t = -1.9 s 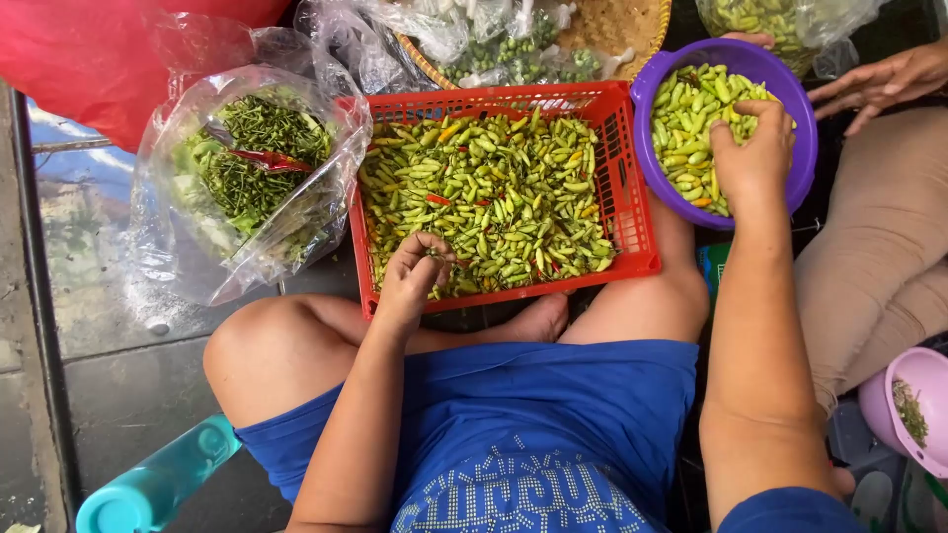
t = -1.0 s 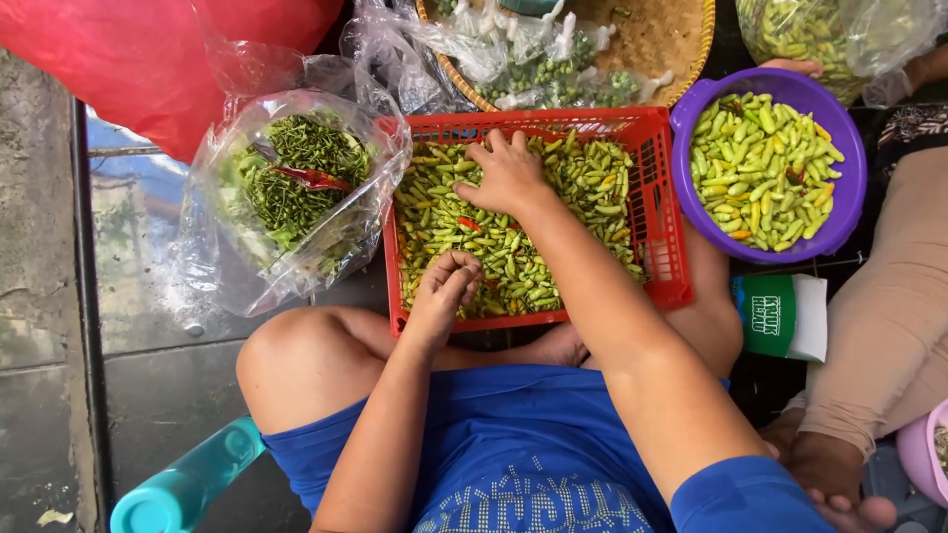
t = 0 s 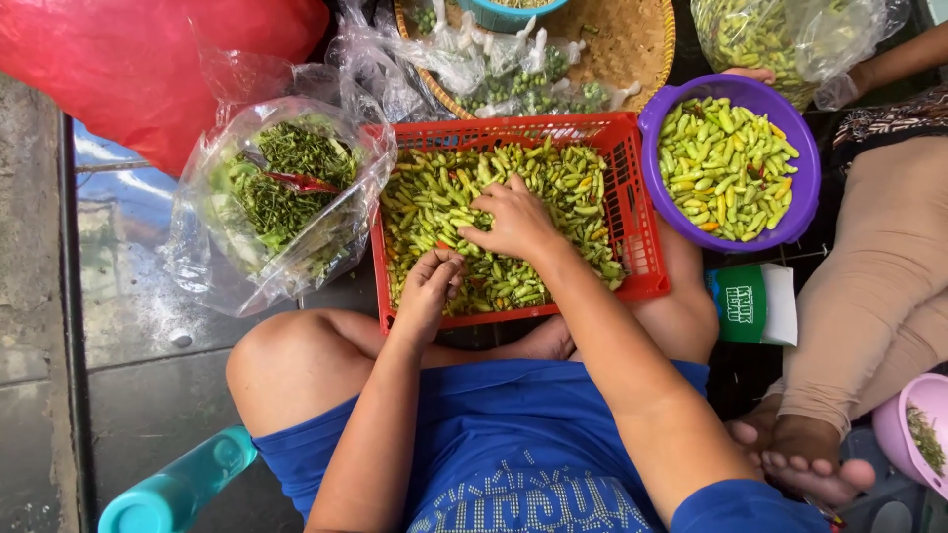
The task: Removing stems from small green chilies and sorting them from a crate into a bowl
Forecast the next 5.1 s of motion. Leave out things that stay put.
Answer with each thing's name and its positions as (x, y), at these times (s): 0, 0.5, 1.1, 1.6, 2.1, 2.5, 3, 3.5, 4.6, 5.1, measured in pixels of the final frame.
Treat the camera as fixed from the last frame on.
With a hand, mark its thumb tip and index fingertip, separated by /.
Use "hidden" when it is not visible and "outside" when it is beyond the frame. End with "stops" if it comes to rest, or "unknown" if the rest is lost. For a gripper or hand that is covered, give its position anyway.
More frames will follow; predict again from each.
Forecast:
yellow-orange chili: hidden hidden hidden (489, 219) (532, 238) (530, 245) (528, 253) (526, 261) (502, 270) (516, 269)
handful of green chilies: hidden hidden hidden hidden hidden (496, 260) (488, 266) (523, 256) (490, 271) (500, 261)
left hand: (456, 261)/(462, 261) (453, 256)/(458, 258) (437, 249)/(445, 253) (459, 254)/(466, 258) (445, 254)/(456, 256) (466, 263)/(474, 264) (482, 268)/(481, 270) (466, 264)/(467, 267) (477, 266)/(477, 265) (463, 257)/(468, 259)
right hand: (459, 231)/(474, 211) (494, 294)/(488, 266) (482, 221)/(463, 209) (492, 231)/(490, 202) (538, 238)/(531, 213) (504, 261)/(502, 259) (490, 270)/(486, 264) (527, 253)/(509, 246) (484, 289)/(483, 264) (504, 263)/(489, 250)

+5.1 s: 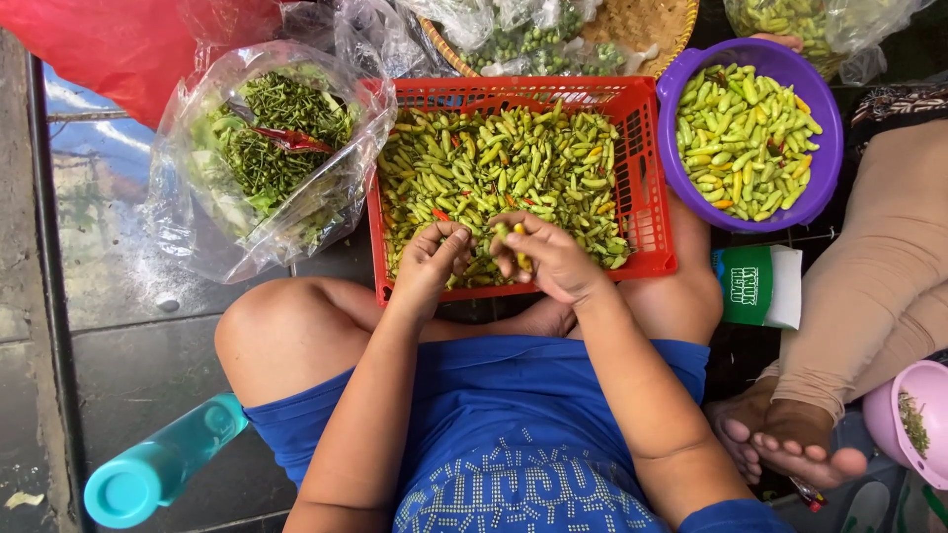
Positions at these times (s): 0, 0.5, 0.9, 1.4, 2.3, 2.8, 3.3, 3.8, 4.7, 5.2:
yellow-orange chili: (520, 244) (525, 241) (530, 239) (520, 241) (511, 226) (506, 218) (517, 231) (528, 245) hidden hidden
handful of green chilies: (504, 235) (504, 236) (504, 237) (490, 241) (494, 225) (495, 216) (487, 239) (514, 237) (524, 241) (499, 245)
left hand: (464, 229)/(469, 231) (447, 222)/(456, 224) (460, 241)/(464, 231) (470, 238)/(470, 243) (432, 238)/(439, 233) (450, 231)/(458, 235) (480, 239)/(486, 252) (466, 237)/(475, 240) (468, 232)/(487, 251) (492, 254)/(492, 266)
right hand: (507, 237)/(492, 222) (499, 255)/(495, 242) (505, 244)/(506, 233) (488, 243)/(485, 233) (507, 199)/(500, 202) (479, 227)/(479, 221) (487, 221)/(490, 230) (506, 204)/(501, 220) (516, 227)/(511, 223) (498, 228)/(501, 230)

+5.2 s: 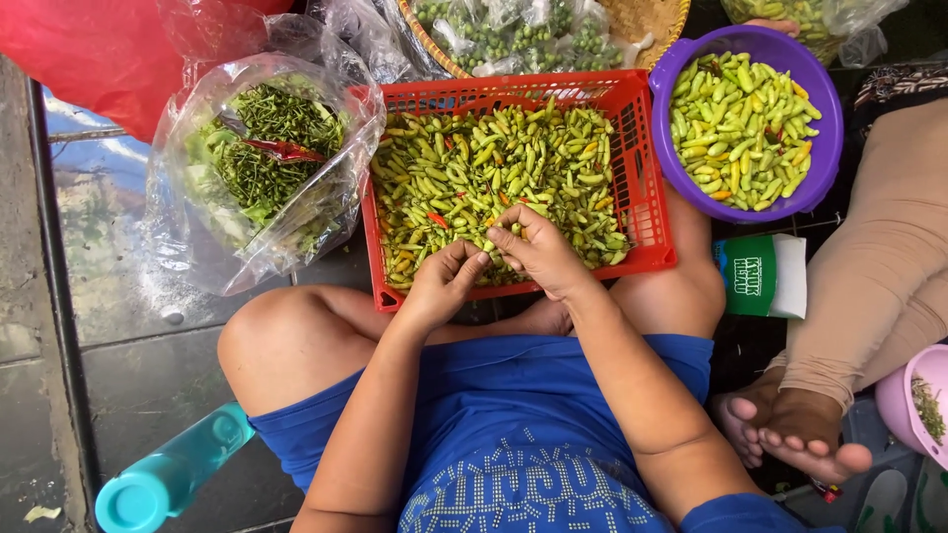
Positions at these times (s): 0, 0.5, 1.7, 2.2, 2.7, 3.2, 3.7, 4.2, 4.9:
handful of green chilies: (493, 247) (485, 258) (541, 217) (516, 239) hidden hidden hidden hidden hidden
handful of green chilies: hidden hidden hidden hidden hidden hidden (488, 238) (495, 255) (533, 228)
left hand: (486, 256)/(488, 268) (476, 256)/(477, 264) (464, 243)/(477, 251) (481, 250)/(489, 262) (471, 239)/(472, 252) (435, 224)/(441, 234) (482, 241)/(476, 242) (481, 249)/(484, 263) (441, 229)/(453, 238)
right hand: (491, 230)/(495, 231) (471, 257)/(475, 250) (528, 211)/(518, 213) (512, 219)/(507, 233) (788, 91)/(789, 80) (530, 203)/(510, 193) (493, 244)/(483, 232) (493, 259)/(489, 246) (537, 233)/(538, 213)

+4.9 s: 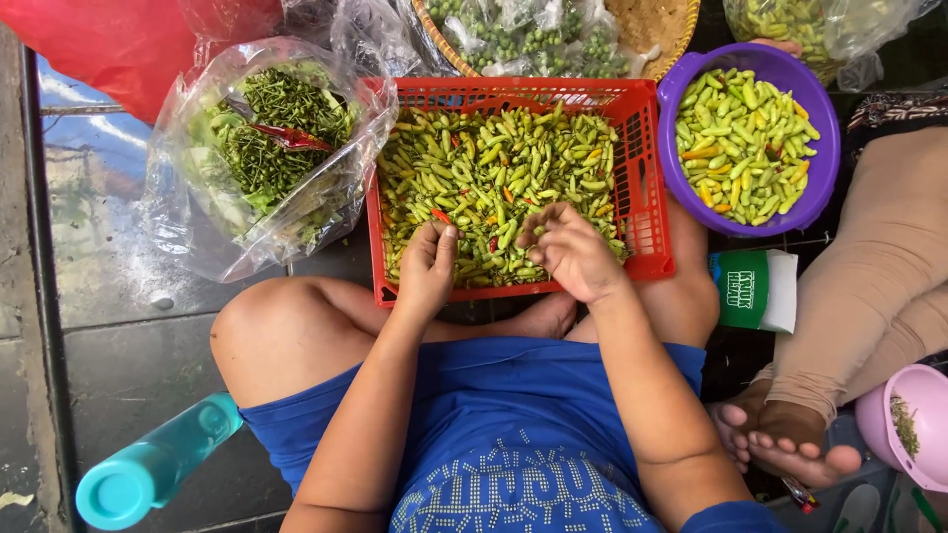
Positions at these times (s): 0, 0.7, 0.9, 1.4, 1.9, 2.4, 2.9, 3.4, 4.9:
handful of green chilies: (539, 232) (527, 211) (519, 215) (546, 208) (526, 202) (538, 208) (551, 215) (536, 219) hidden
left hand: (446, 228)/(458, 238) (463, 233)/(473, 235) (478, 236)/(484, 242) (464, 230)/(473, 237) (467, 232)/(474, 235) (468, 233)/(475, 236) (466, 233)/(472, 236) (467, 235)/(475, 237) (462, 250)/(467, 262)
right hand: (543, 238)/(545, 218) (508, 214)/(508, 202) (504, 214)/(502, 208) (546, 179)/(539, 182) (506, 204)/(507, 202) (498, 209)/(506, 207) (549, 201)/(544, 185) (520, 226)/(516, 215) (510, 223)/(498, 215)

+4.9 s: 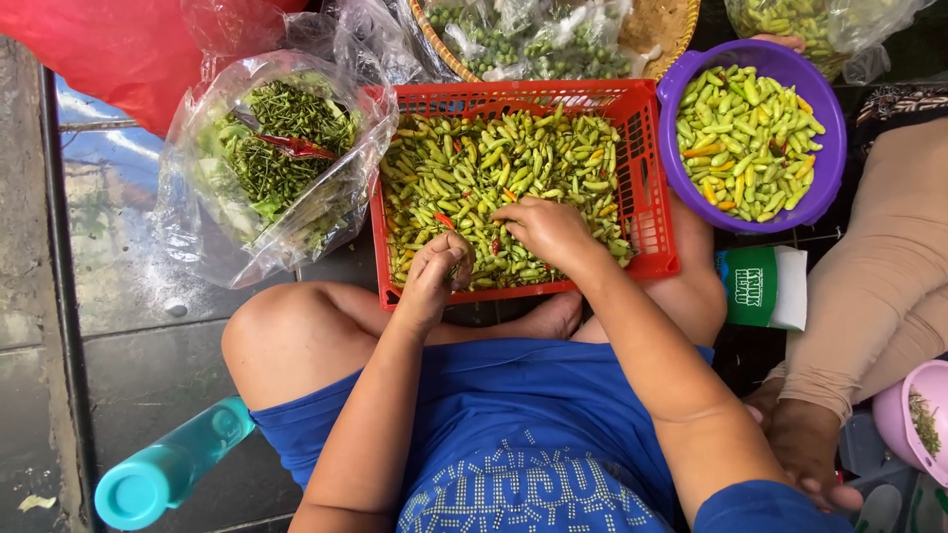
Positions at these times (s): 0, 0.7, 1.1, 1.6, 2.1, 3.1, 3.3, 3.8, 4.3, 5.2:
handful of green chilies: hidden (491, 243) (488, 247) (539, 236) (501, 241) (535, 253) (614, 213) hidden hidden hidden
bunch of green chili stems: (456, 272) hidden hidden (439, 261) (439, 263) (436, 259) (435, 258) (433, 254) (426, 263) (438, 267)
left hand: (462, 251)/(467, 263) (484, 245)/(478, 247) (477, 244)/(476, 249) (444, 246)/(450, 241) (446, 243)/(455, 239) (459, 235)/(465, 244) (436, 226)/(444, 235) (437, 229)/(433, 237) (429, 245)/(428, 240) (482, 251)/(486, 266)
right hand: (510, 224)/(498, 215) (496, 254)/(492, 235) (488, 256)/(494, 243) (535, 207)/(523, 213) (494, 249)/(498, 240) (515, 261)/(509, 260) (589, 220)/(590, 215) (755, 129)/(754, 102) (497, 269)/(492, 250) (494, 255)/(498, 243)

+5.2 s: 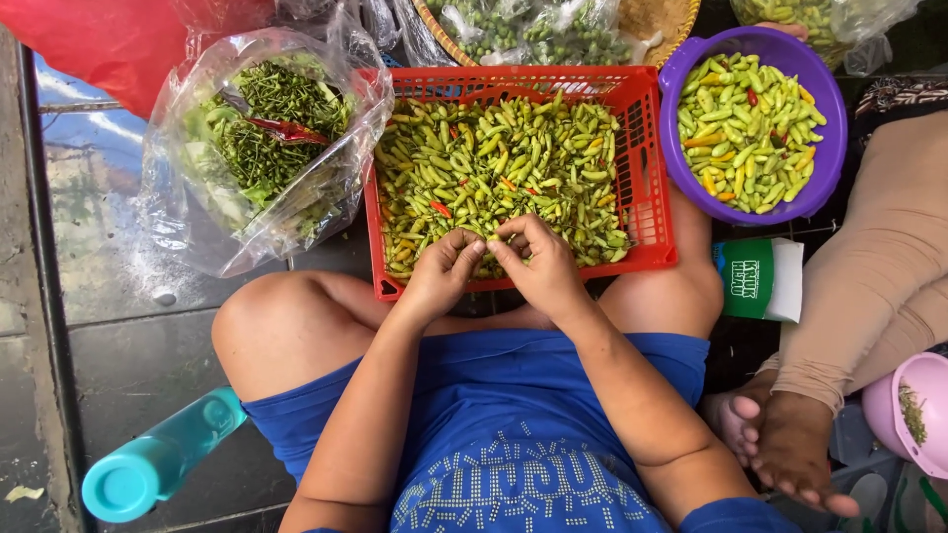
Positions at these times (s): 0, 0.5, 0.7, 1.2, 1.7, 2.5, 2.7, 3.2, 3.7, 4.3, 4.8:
handful of green chilies: (495, 240) (526, 239) (519, 239) (500, 240) (493, 244) (507, 235) (510, 233) (489, 239) stops
left hand: (481, 241)/(485, 256) (444, 243)/(455, 243) (446, 242)/(458, 244) (486, 237)/(477, 233) (478, 236)/(480, 241) (447, 228)/(452, 229) (479, 231)/(471, 226) (473, 235)/(478, 245) (431, 228)/(439, 226) (448, 224)/(456, 227) (469, 226)/(470, 236)
right hand: (494, 245)/(498, 232) (508, 242)/(500, 233) (498, 257)/(492, 247) (500, 252)/(495, 232) (492, 251)/(484, 237) (498, 237)/(494, 230) (501, 236)/(499, 229) (497, 230)/(490, 236) (489, 222)/(487, 230) (489, 242)/(485, 231) (487, 248)/(481, 237)

